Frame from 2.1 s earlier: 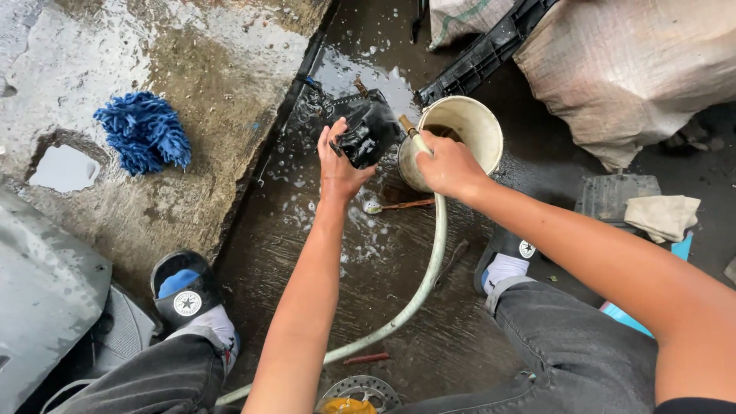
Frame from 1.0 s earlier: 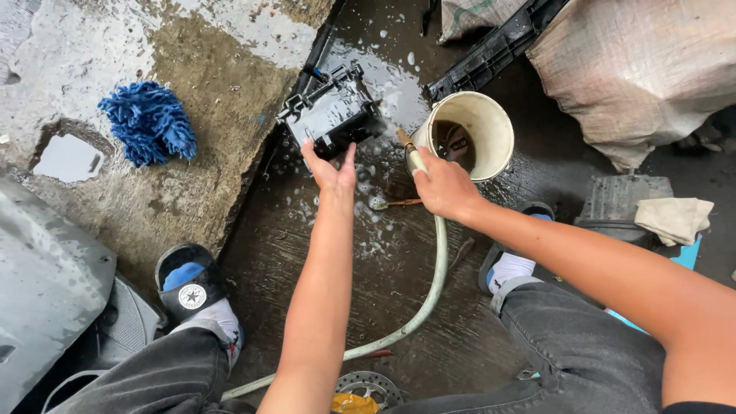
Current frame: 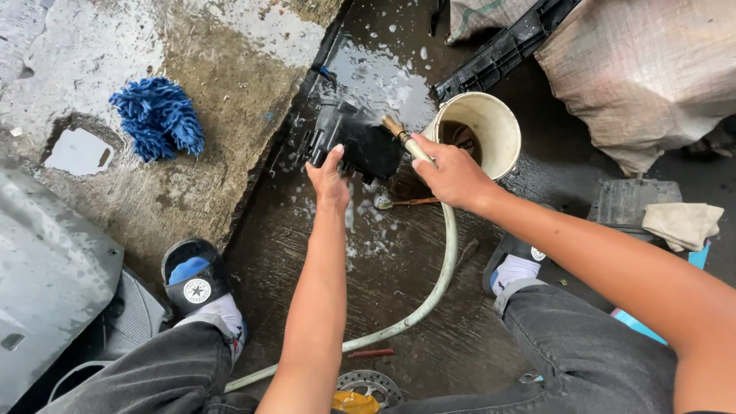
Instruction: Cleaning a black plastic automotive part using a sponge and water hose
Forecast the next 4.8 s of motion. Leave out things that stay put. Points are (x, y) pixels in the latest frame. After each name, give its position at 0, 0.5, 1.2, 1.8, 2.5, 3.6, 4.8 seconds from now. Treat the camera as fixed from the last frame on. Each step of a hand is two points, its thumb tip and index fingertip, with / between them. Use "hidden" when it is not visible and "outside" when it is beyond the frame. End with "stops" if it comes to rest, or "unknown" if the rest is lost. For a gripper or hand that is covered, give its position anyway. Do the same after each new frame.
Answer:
black plastic automotive housing: (357, 143) (379, 153) (395, 153) (343, 125) (343, 128) (361, 116) (385, 151)
pale green hose with brass nozzle: (435, 296) (435, 310) (432, 311) (444, 316) (432, 302) (450, 295) (448, 298)
left hand: (341, 146)/(323, 148) (331, 144)/(351, 141) (396, 158)/(361, 144) (345, 157)/(293, 130) (356, 143)/(297, 125) (369, 159)/(327, 107) (379, 167)/(347, 127)
right hand: (419, 165)/(414, 137) (400, 186)/(395, 163) (400, 193)/(394, 167) (409, 200)/(397, 180) (416, 180)/(412, 158) (432, 161)/(417, 142) (425, 167)/(413, 136)

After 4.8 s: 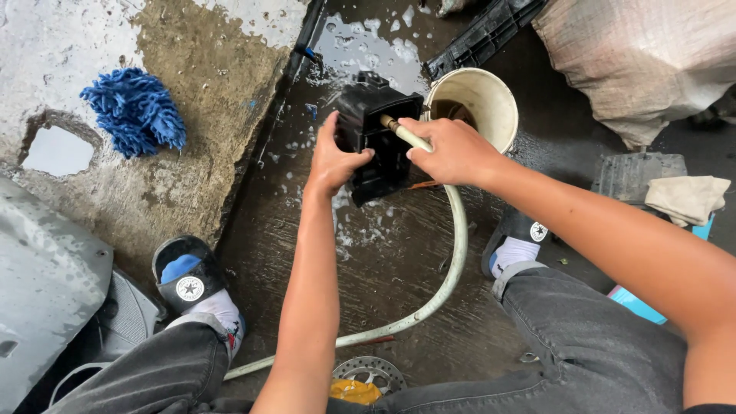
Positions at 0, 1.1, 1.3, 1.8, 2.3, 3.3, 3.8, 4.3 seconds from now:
black plastic automotive housing: (377, 138) (355, 126) (351, 128) (338, 116) (334, 87) (354, 91) (352, 97) (340, 98)
pale green hose with brass nozzle: (446, 287) (461, 286) (462, 290) (465, 280) (457, 288) (449, 269) (446, 261) (447, 262)
left hand: (371, 155)/(337, 114) (373, 150)/(393, 143) (375, 153)/(393, 148) (349, 131)/(375, 117) (327, 84)/(276, 75) (358, 114)/(312, 87) (358, 121)/(308, 91) (356, 122)/(304, 92)
right hand: (416, 154)/(403, 122) (439, 161)/(421, 134) (428, 158)/(407, 128) (433, 167)/(420, 145) (430, 164)/(425, 132) (419, 146)/(419, 136) (401, 134)/(402, 138) (394, 147)/(395, 154)

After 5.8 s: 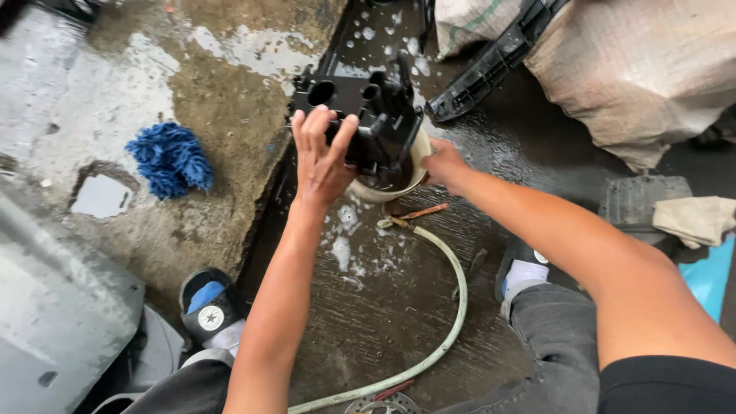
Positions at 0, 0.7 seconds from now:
black plastic automotive housing: (359, 118) (350, 180)
white plastic bucket: (393, 178) (361, 239)
left hand: (345, 141)/(355, 114) (350, 209)/(370, 190)
right hand: (422, 161)/(423, 139) (389, 202)/(393, 124)

